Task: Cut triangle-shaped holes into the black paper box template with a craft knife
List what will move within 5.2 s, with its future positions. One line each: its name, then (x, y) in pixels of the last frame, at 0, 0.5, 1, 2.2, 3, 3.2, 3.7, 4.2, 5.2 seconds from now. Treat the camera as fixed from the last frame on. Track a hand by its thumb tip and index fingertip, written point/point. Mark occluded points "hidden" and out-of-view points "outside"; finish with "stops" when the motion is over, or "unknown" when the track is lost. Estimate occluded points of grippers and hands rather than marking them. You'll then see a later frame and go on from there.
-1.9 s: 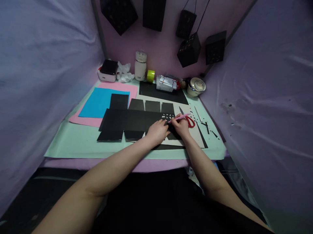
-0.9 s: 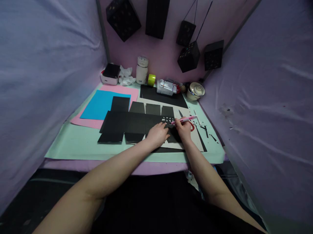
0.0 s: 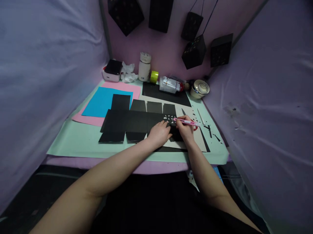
pink craft knife: (186, 122) (184, 124) (184, 124) (183, 126) stops
left hand: (171, 135)/(169, 129) (172, 136)/(170, 128) (172, 136)/(170, 128) (172, 143)/(171, 132) stops
right hand: (177, 120)/(177, 121) (177, 123)/(177, 125) stops

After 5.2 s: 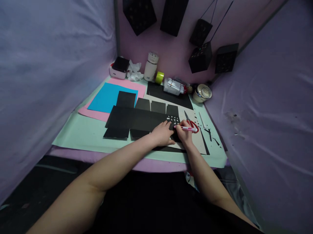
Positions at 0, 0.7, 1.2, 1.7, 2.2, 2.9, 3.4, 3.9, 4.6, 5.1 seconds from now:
pink craft knife: (186, 129) (191, 120) (187, 120) (186, 121) (185, 120) (186, 119) (186, 119) (186, 120) (189, 120) (187, 123)
right hand: (178, 125)/(180, 128) (182, 119)/(183, 118) (180, 123)/(181, 122) (180, 124)/(180, 123) (178, 122)/(179, 122) (179, 121)/(180, 122) unknown

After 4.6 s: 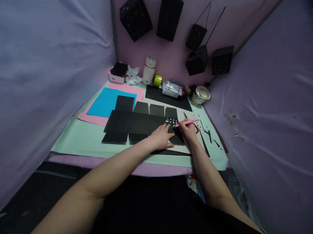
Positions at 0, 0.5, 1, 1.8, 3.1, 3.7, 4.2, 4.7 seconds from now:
pink craft knife: (187, 122) (186, 125) (185, 127) (184, 127) (184, 127) (185, 127) (185, 128) (185, 131)
right hand: (179, 122)/(182, 124) (177, 122)/(177, 125) (177, 123)/(177, 128) (176, 124)/(176, 127) (173, 126)/(173, 126) (176, 126)/(175, 126) (175, 126)/(174, 126) (175, 128)/(174, 129)

